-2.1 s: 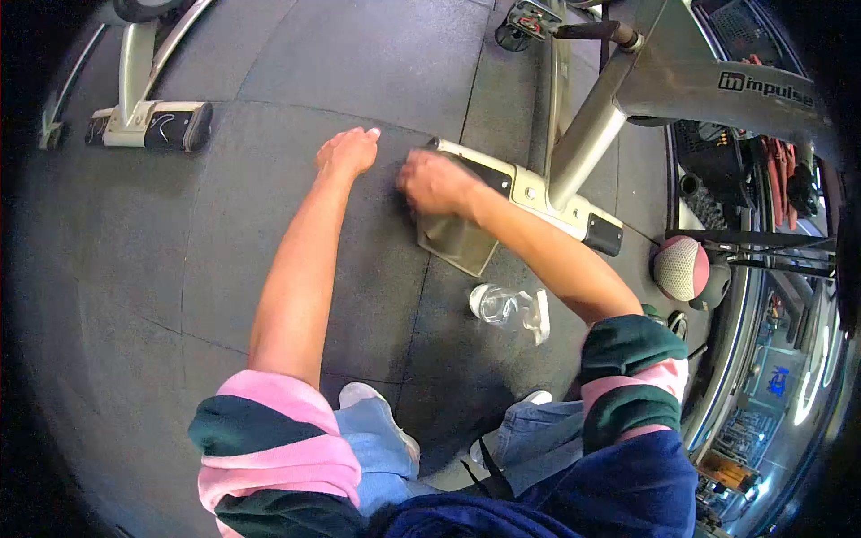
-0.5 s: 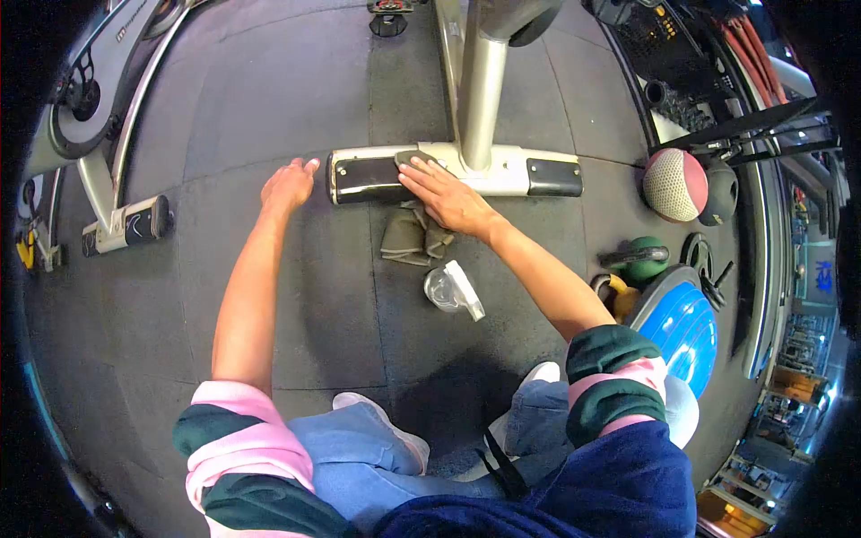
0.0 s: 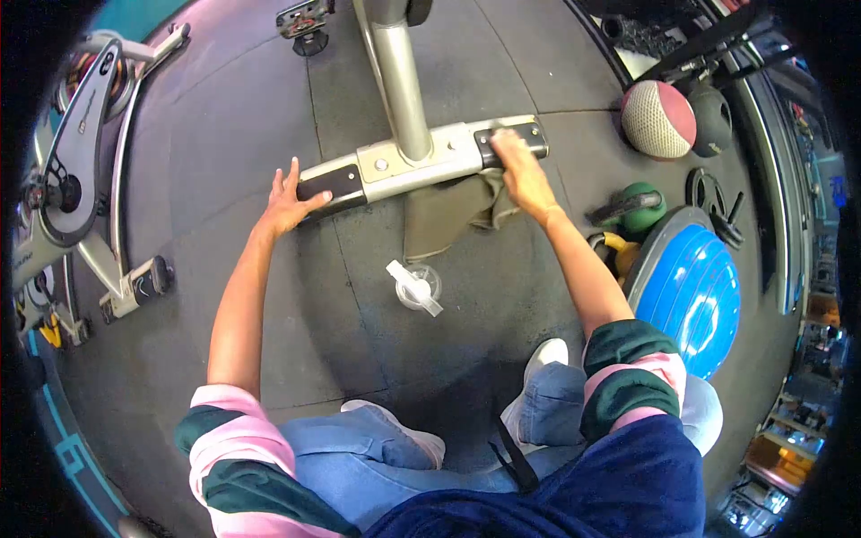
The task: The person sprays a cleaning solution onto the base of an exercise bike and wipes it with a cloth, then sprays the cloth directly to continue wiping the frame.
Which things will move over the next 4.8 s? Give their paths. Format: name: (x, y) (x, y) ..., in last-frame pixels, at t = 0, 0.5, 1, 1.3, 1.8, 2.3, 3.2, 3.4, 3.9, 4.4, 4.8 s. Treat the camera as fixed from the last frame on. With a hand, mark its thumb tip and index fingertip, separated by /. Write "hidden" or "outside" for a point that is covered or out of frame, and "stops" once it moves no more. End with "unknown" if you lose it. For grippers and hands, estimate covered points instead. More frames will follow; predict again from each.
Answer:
olive green cloth: (457, 208) (466, 212) (486, 209) (491, 202) (476, 207) (472, 196) (498, 177) (504, 199) (498, 189) (472, 200) (497, 193)
right hand: (510, 169)/(495, 137) (494, 166)/(477, 142) (482, 163)/(464, 142) (533, 139)/(526, 118) (465, 140)/(451, 127) (441, 108)/(434, 108) (526, 116)/(526, 108) (475, 148)/(485, 127) (535, 158)/(540, 133) (400, 220)/(376, 201) (455, 193)/(437, 164)

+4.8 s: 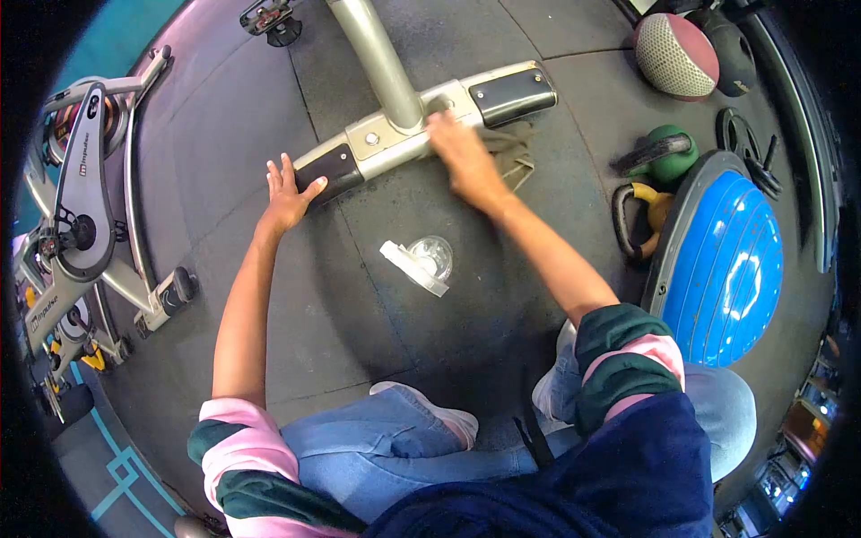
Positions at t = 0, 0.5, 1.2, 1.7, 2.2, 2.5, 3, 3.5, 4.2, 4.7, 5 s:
olive green cloth: (503, 151) (500, 156) (493, 140) (460, 132) (481, 126) (505, 123) (520, 136) (520, 136) (515, 145) (508, 143) (499, 147)
right hand: (456, 156)/(430, 128) (467, 121)/(446, 93) (430, 100)/(425, 88) (420, 80)/(420, 78) (456, 76)/(461, 76) (497, 60)/(496, 59) (560, 85)/(553, 89) (554, 67)/(547, 63) (535, 70)/(532, 54) (440, 113)/(428, 94) (494, 89)/(498, 69)

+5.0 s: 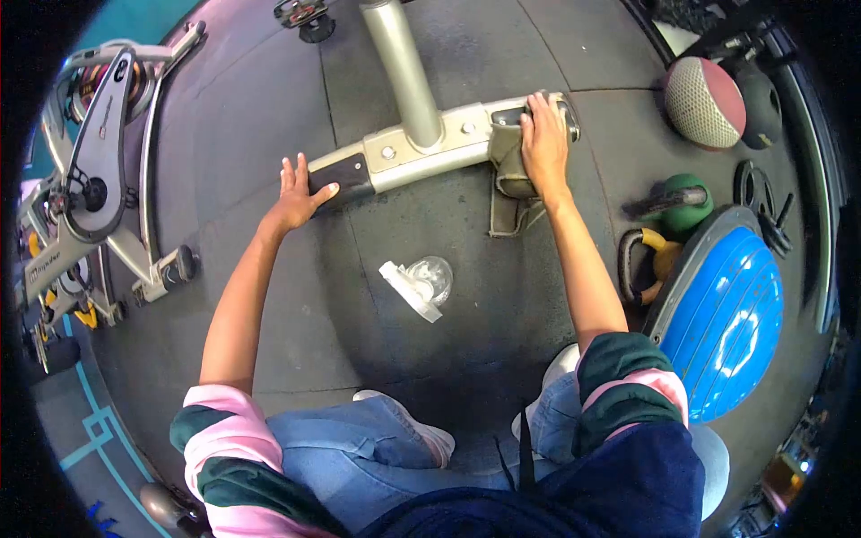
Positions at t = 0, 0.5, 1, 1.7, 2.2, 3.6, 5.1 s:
olive green cloth: (514, 178) (429, 173) (408, 181) (343, 204) (305, 203) (506, 212) (524, 219)
left hand: (337, 186)/(297, 155) (341, 187)/(300, 154) (339, 188)/(300, 154) (251, 181)/(244, 180) unknown
right hand: (518, 118)/(524, 98) (391, 137)/(362, 120) (338, 137)/(372, 121) (309, 152)/(306, 147) (302, 231)/(299, 228) (523, 187)/(519, 180) (554, 170)/(543, 130)

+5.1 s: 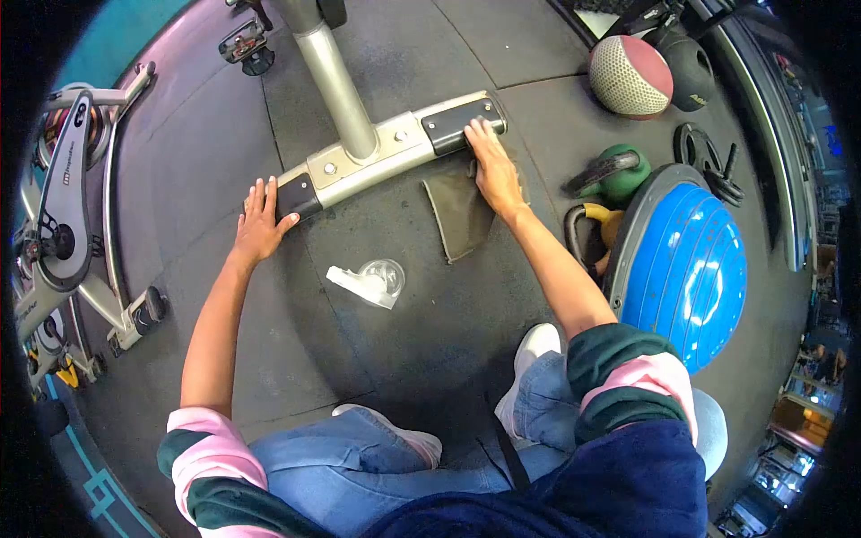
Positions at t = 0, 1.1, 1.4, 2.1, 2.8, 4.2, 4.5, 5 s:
olive green cloth: (460, 208) (433, 248) (433, 248) (433, 248) (433, 248) (463, 210) (466, 185) (453, 182)
clear spray bottle with white trigger: (373, 282) (351, 284) (352, 279) (485, 222) (392, 244) (354, 269) stops
right hand: (486, 162)/(469, 126) (317, 275)/(324, 251) (318, 277)/(327, 253) (466, 186)/(491, 176) (361, 216)/(378, 195) (515, 137)/(518, 134) (489, 79)/(502, 71) (406, 113)/(411, 102)

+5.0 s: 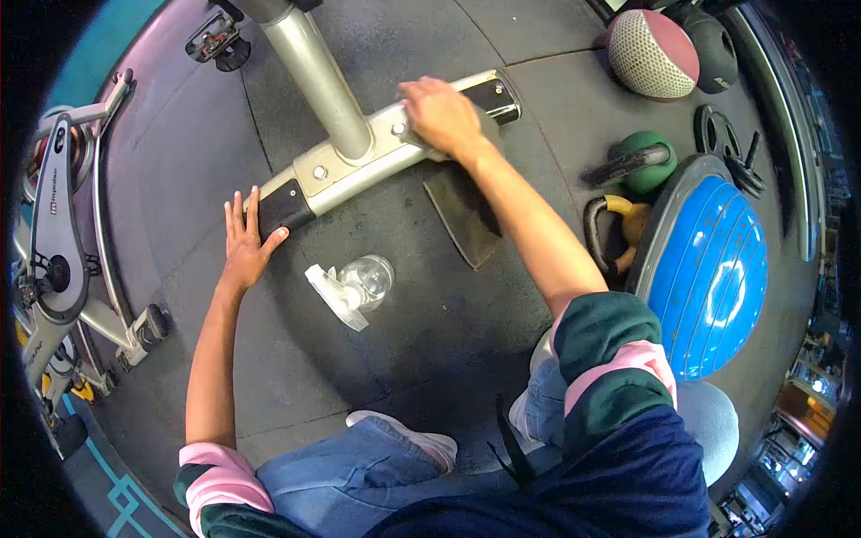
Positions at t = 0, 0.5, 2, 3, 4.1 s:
olive green cloth: (464, 195) (480, 188) (475, 179) (494, 180) (488, 165)
right hand: (403, 102)/(408, 88) (486, 67)/(486, 62) (386, 156)/(379, 142) (471, 150)/(463, 114) (475, 68)/(480, 58)

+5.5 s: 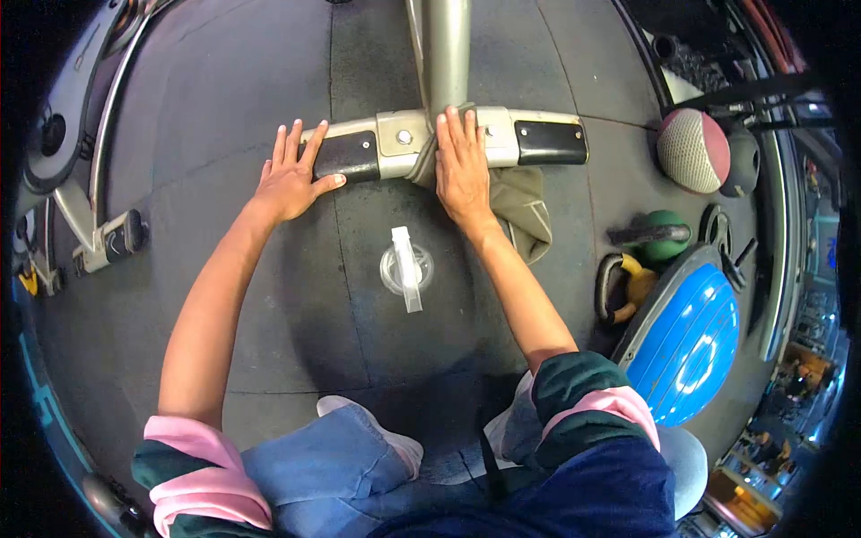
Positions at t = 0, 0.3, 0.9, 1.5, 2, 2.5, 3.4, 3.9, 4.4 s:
olive green cloth: (509, 202) (430, 112) (429, 156) (430, 102) (429, 149) (432, 112) (474, 125) (458, 174) (418, 162)
right hand: (444, 156)/(442, 116) (445, 70)/(467, 31) (438, 121)/(473, 89) outside (439, 109)/(458, 80) (438, 12)/outside (406, 24)/(410, 18) (385, 99)/(387, 100) (424, 159)/(408, 145)

